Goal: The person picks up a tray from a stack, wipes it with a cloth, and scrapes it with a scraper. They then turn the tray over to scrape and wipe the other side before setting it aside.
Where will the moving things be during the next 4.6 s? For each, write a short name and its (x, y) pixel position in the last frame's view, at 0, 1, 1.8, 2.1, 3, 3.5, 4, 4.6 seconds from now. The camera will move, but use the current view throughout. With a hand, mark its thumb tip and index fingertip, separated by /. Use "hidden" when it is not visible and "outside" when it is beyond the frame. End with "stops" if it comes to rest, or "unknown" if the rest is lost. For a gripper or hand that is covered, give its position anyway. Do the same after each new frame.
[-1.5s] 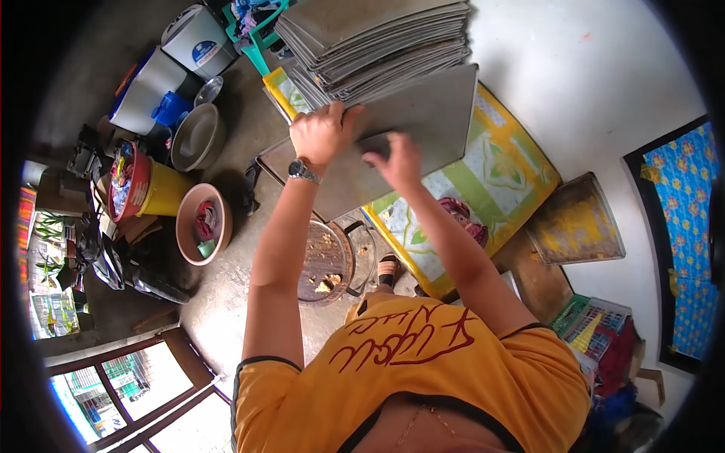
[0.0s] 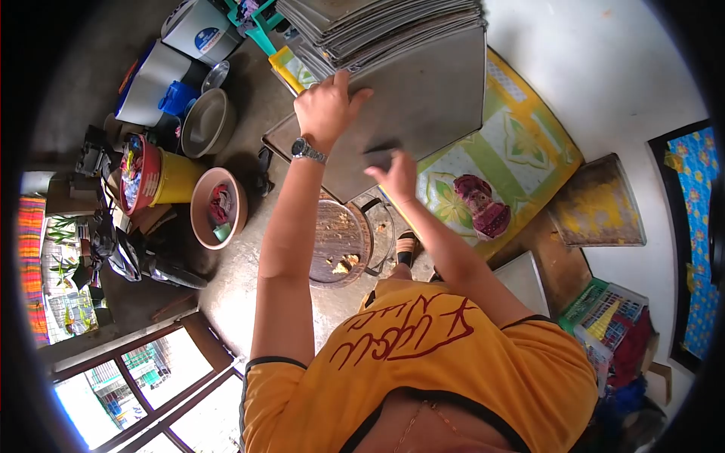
gray metal baking tray: (385, 113) (389, 109) (396, 112) (404, 118) (407, 126) (393, 125) (388, 118) (382, 102)
dark flat scraper: (381, 157) (447, 68) (369, 106) (385, 119) (366, 163) (480, 150) (454, 118) (450, 84)
left hand: (370, 92)/(345, 83) (369, 87)/(346, 85) (361, 72)/(347, 86) (371, 78)/(365, 80) (380, 89)/(374, 91) (371, 91)/(352, 86) (345, 89)/(325, 90) (344, 78)/(325, 79)
right hand: (368, 171)/(392, 152) (417, 81)/(453, 64) (369, 120)/(394, 95) (370, 135)/(393, 116) (356, 179)/(346, 172) (461, 149)/(487, 148) (438, 134)/(464, 119) (424, 95)/(453, 88)

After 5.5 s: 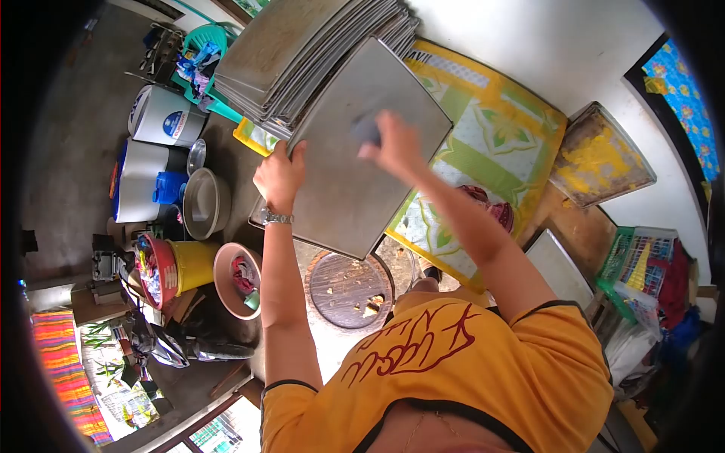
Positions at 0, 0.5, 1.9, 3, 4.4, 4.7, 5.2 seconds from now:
gray metal baking tray: (349, 153) (350, 153) (348, 158) (364, 147) (358, 143) stops
dark flat scraper: (367, 129) (428, 131) (427, 137) (486, 132) stops
maroon patterned cloth: (487, 208) (487, 208) (487, 208) (427, 215) (344, 117) (408, 72) (430, 136)
left hand: (304, 144)/(286, 150) (299, 142)/(281, 148) (298, 146)/(282, 153) (316, 139)/(295, 152) (313, 136)/(300, 153) stops
right hand: (369, 153)/(382, 125) (421, 149)/(438, 121) (418, 148)/(442, 130) (415, 215)/(409, 198) (350, 128)/(332, 124) (412, 63)/(408, 45) (446, 122)/(449, 115)

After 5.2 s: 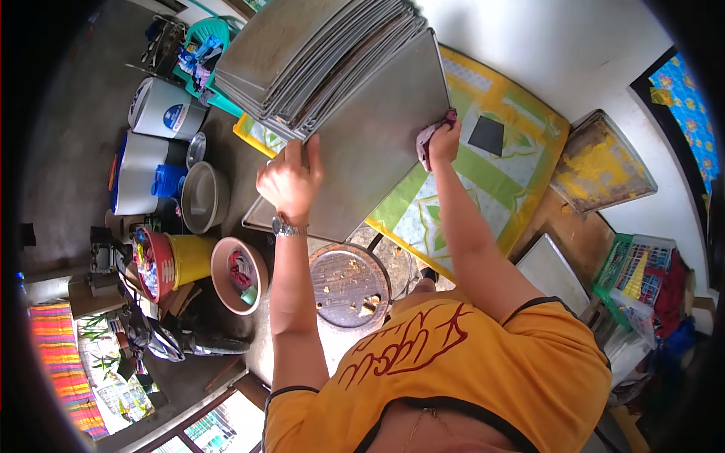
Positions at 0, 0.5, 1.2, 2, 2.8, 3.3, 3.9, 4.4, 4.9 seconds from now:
gray metal baking tray: (357, 145) (357, 146) (363, 154) (359, 149) (360, 156) (366, 155) (365, 161) (364, 162) (359, 164)
maroon patterned cloth: (432, 138) (357, 238) (436, 133) (437, 149) (441, 135) (352, 191) (442, 99) (412, 166) (319, 249)
left hand: (315, 137)/(300, 154) (312, 134)/(298, 153) (320, 136)/(305, 150) (318, 135)/(303, 154) (324, 140)/(306, 158) (315, 143)/(307, 163) (323, 148)/(312, 166) (319, 144)/(310, 163) (318, 145)/(308, 154)
right hand: (448, 125)/(451, 117) (363, 219)/(360, 224) (442, 118)/(456, 101) (450, 134)/(448, 130) (453, 116)/(453, 106) (317, 204)/(316, 198) (457, 89)/(464, 66) (426, 156)/(428, 146) (318, 231)/(315, 223)

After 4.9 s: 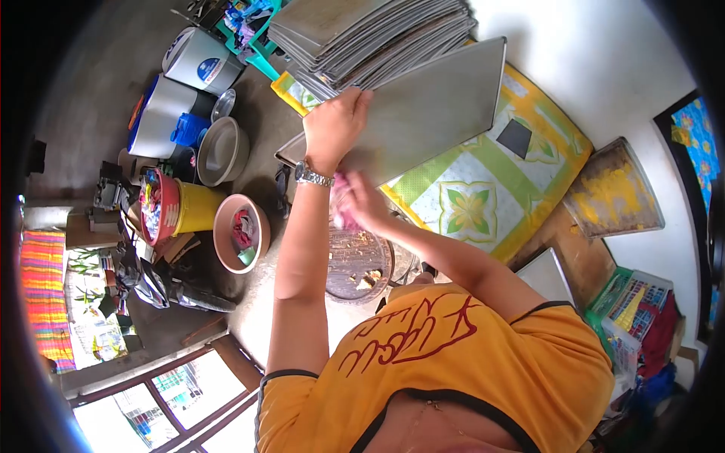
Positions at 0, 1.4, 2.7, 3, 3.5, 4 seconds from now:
maroon patterned cloth: (342, 199) (356, 170) (384, 206) (394, 201) (400, 167) (375, 143)
left hand: (369, 96)/(356, 104) (366, 95)/(361, 100) (368, 93)/(360, 99) (369, 95)/(361, 100) (365, 86)/(365, 99) (327, 83)/(343, 106)
right hand: (344, 184)/(342, 177) (329, 196)/(316, 182) (386, 199)/(395, 167) (392, 184)/(419, 162) (407, 155)/(422, 140) (340, 146)/(320, 137)

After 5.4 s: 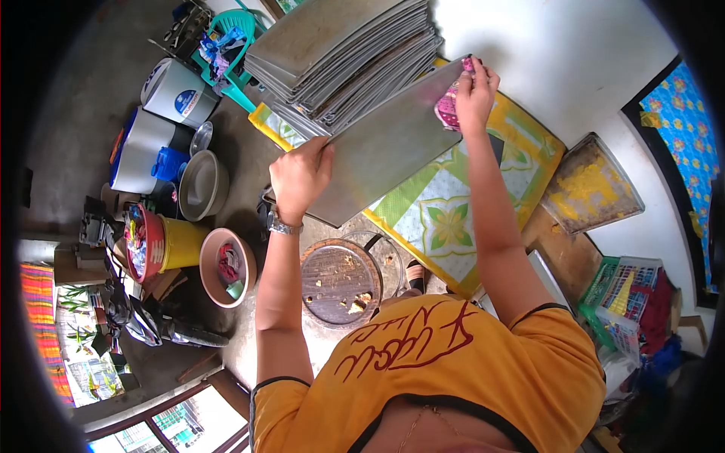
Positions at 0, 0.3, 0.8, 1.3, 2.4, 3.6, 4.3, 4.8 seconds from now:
gray metal baking tray: (374, 147) (377, 143) (372, 147) (369, 151) (375, 148) (380, 149) (396, 162) (431, 161)
maroon patterned cloth: (451, 104) (455, 123) (391, 194) (320, 242) (335, 245) (388, 140) (441, 85) (503, 141)
left hand: (330, 148)/(326, 144) (329, 147)/(325, 144) (324, 138)/(319, 136) (330, 140)/(325, 143) (324, 136)/(317, 153) (332, 148)/(326, 146) (350, 168)/(334, 174) (352, 182)/(334, 185)
right hand: (466, 73)/(474, 60) (469, 94)/(473, 90) (405, 174)/(411, 176) (311, 221)/(315, 210) (327, 230)/(325, 221) (394, 133)/(379, 116) (443, 99)/(442, 85) (525, 124)/(522, 120)

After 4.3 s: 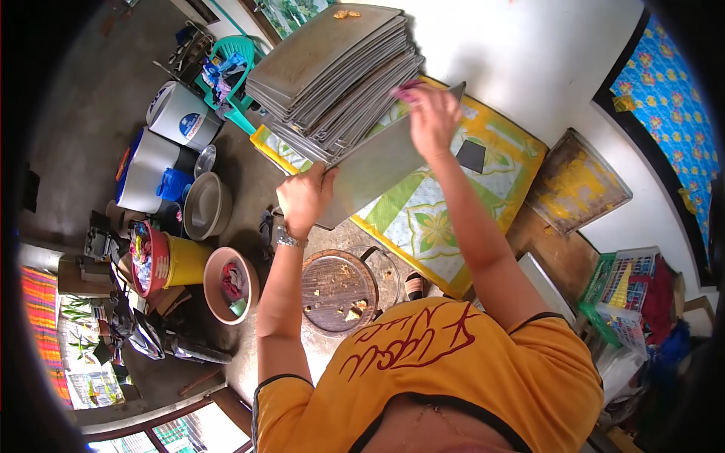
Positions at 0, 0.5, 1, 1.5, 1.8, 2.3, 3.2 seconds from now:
gray metal baking tray: (374, 164) (399, 158) (432, 141) (441, 199) (443, 218) (435, 223) (420, 230)
maroon patterned cloth: (409, 95) (480, 145) (383, 254) (499, 201) (507, 225) (501, 234) (440, 323)
left hand: (334, 171)/(321, 177) (332, 177)/(318, 181) (365, 165)/(350, 173) (401, 244)/(401, 246) (432, 280)/(432, 274) (373, 282)/(385, 277) (378, 285)/(392, 282)
right hand: (412, 107)/(410, 95) (499, 126)/(497, 123) (384, 230)/(381, 233) (508, 182)/(492, 179) (521, 196)/(511, 191) (511, 209)/(512, 206) (429, 323)/(429, 311)

